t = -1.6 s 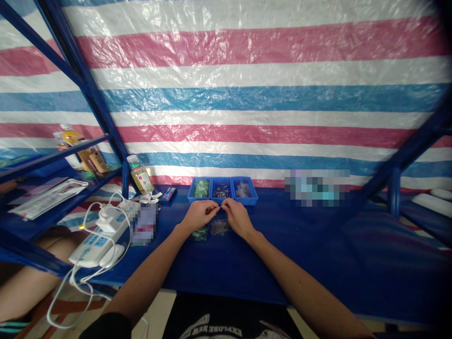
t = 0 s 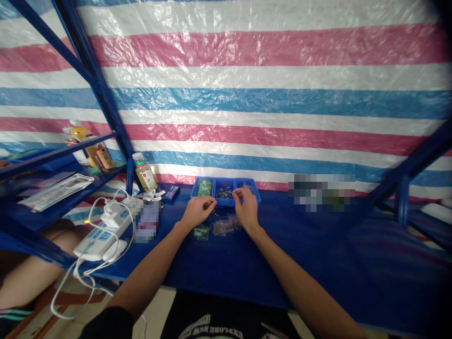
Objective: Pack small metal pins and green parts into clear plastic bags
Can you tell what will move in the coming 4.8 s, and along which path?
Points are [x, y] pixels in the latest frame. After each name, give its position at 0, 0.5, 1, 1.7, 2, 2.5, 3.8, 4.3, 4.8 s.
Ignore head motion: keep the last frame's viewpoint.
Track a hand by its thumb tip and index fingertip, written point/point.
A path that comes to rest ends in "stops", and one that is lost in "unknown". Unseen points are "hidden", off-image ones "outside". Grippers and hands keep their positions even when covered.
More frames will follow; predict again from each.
small clear plastic bag: hidden [229, 222] [229, 219] [225, 212] stops
left hand: [215, 203]/[215, 205] [213, 202]/[213, 203] [224, 212]/[224, 205] [223, 212]/[223, 213] [223, 212]/[222, 214] [221, 209]/[225, 207] [219, 207]/[225, 206] [222, 208]/[223, 210] [222, 208]/[222, 209]
right hand: [234, 194]/[232, 194] [231, 217]/[231, 213] [230, 218]/[232, 217] [227, 212]/[227, 214] [227, 212]/[226, 213] [228, 209]/[231, 203] [229, 208]/[232, 205] [228, 209]/[228, 208] [228, 207]/[229, 208]

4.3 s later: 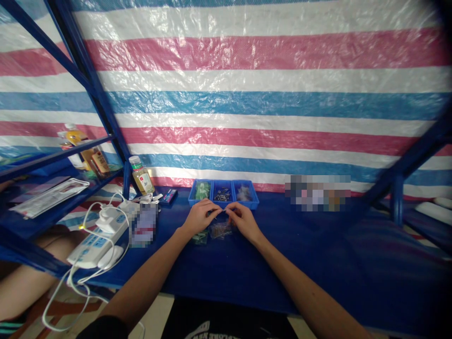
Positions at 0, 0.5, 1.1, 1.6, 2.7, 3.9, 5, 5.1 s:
right hand: [227, 211]/[227, 211] [227, 210]/[228, 211] [228, 209]/[232, 204] [228, 210]/[224, 208] [227, 210]/[227, 210] [236, 207]/[233, 202] [233, 224]/[234, 220] [232, 220]/[233, 217]

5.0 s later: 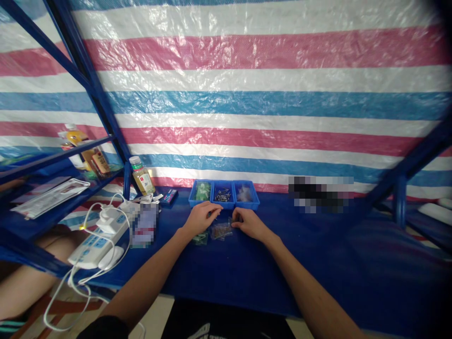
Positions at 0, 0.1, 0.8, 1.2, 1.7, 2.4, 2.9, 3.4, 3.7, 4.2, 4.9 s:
small clear plastic bag: [229, 225] [230, 222] [223, 215] [224, 217] [224, 216] [223, 211] [224, 214] [224, 213] [222, 213] [225, 210] [244, 194]
right hand: [233, 225]/[234, 221] [232, 221]/[234, 218] [226, 213]/[226, 208] [228, 212]/[226, 213] [230, 212]/[229, 216] [226, 209]/[228, 212] [230, 209]/[227, 211] [227, 209]/[227, 210] [229, 209]/[230, 208] [229, 207]/[229, 210] [247, 196]/[246, 191]

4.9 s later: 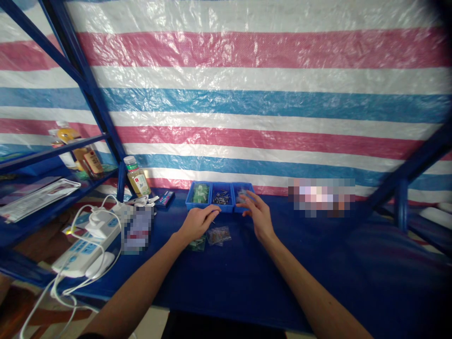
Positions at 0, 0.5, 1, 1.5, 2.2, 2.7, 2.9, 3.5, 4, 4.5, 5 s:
left hand: [218, 213]/[221, 212] [214, 210]/[218, 210] [212, 223]/[215, 223] [213, 224]/[215, 224] [218, 221]/[220, 220] stops
right hand: [247, 199]/[246, 194] [218, 237]/[218, 227] [219, 231]/[217, 226] [220, 230]/[218, 226] [220, 223]/[220, 225] [221, 221]/[221, 228] [221, 221]/[220, 227] [225, 219]/[223, 224] [225, 219]/[223, 221] stops

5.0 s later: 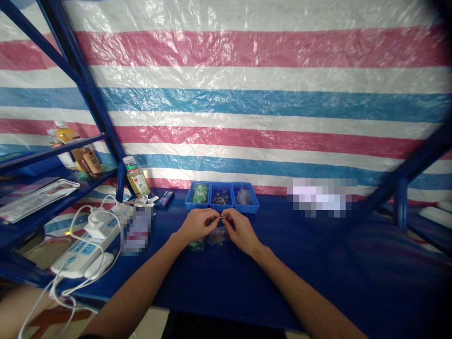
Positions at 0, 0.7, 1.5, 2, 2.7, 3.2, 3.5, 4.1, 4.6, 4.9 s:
small metal pin: [221, 217] [221, 216] [222, 218] [222, 217] [223, 217] [222, 216] [222, 216] [223, 213] [232, 205] [228, 195]
left hand: [218, 220]/[219, 222] [219, 220]/[220, 222] [219, 221]/[220, 222] [220, 220]/[220, 222] [220, 220]/[221, 222] [219, 219]/[219, 221] [218, 219]/[219, 220] [217, 217]/[218, 218] [209, 211]/[209, 212] [203, 213]/[204, 213]
right hand: [224, 221]/[221, 219] [226, 220]/[222, 219] [226, 220]/[223, 222] [226, 220]/[222, 220] [228, 216]/[225, 220] [228, 215]/[226, 216] [229, 216]/[225, 217] [230, 214]/[228, 218] [235, 205]/[234, 207] [230, 196]/[230, 191]

